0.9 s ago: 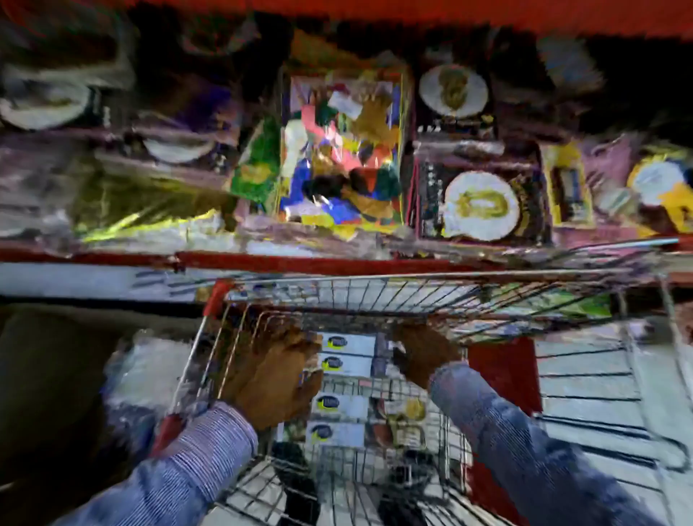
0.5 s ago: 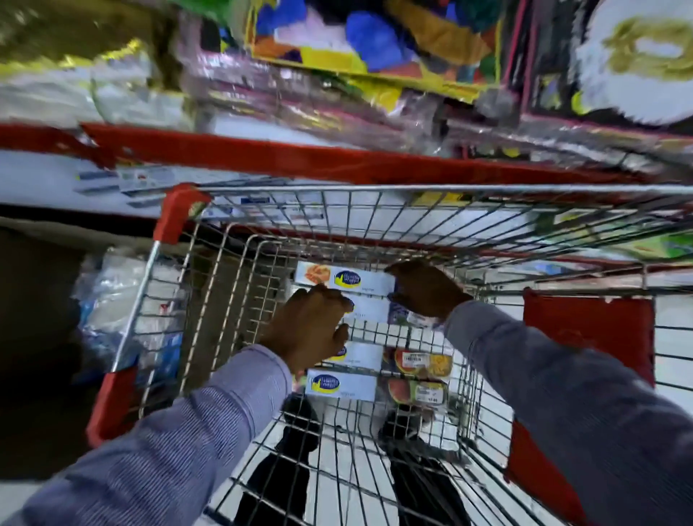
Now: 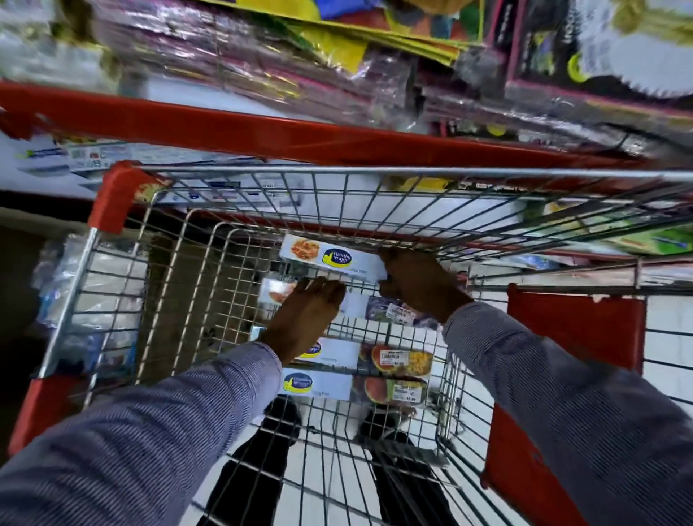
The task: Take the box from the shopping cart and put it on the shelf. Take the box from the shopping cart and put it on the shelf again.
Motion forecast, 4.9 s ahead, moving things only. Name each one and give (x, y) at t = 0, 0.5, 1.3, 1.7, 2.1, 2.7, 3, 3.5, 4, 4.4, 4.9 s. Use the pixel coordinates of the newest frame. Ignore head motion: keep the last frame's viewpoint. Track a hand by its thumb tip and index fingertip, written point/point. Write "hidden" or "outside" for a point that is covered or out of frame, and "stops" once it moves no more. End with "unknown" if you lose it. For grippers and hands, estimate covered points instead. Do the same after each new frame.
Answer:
light blue food wrap box with orange food picture: (357, 262) (368, 249) hidden hidden hidden hidden hidden hidden hidden hidden hidden
light blue food wrap box with purple end: (349, 304) (360, 332) hidden hidden hidden hidden hidden hidden hidden hidden hidden
light blue food wrap box with fruit pictures: (346, 355) (346, 355) (346, 355) (346, 355) (346, 355) (346, 355) (346, 355) (346, 355) (346, 355) (346, 355) (358, 325)
left hand: (300, 319)/(326, 292) (308, 364)/(334, 307) unknown
right hand: (383, 283)/(384, 245) (395, 275)/(395, 226) unknown

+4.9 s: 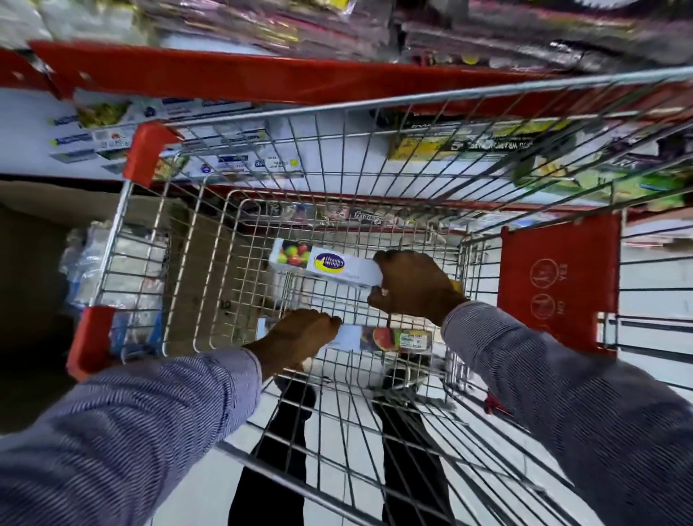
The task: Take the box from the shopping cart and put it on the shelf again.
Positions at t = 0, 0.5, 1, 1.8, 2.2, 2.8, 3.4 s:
light blue food wrap box with fruit pictures: (363, 271) (341, 83) hidden hidden hidden hidden hidden
light blue food wrap box with fruit pictures: (344, 337) (348, 283) hidden hidden hidden hidden hidden
left hand: (289, 362)/(308, 334) (305, 318)/(320, 248) unknown
right hand: (372, 289)/(381, 267) (386, 146)/(424, 113) unknown

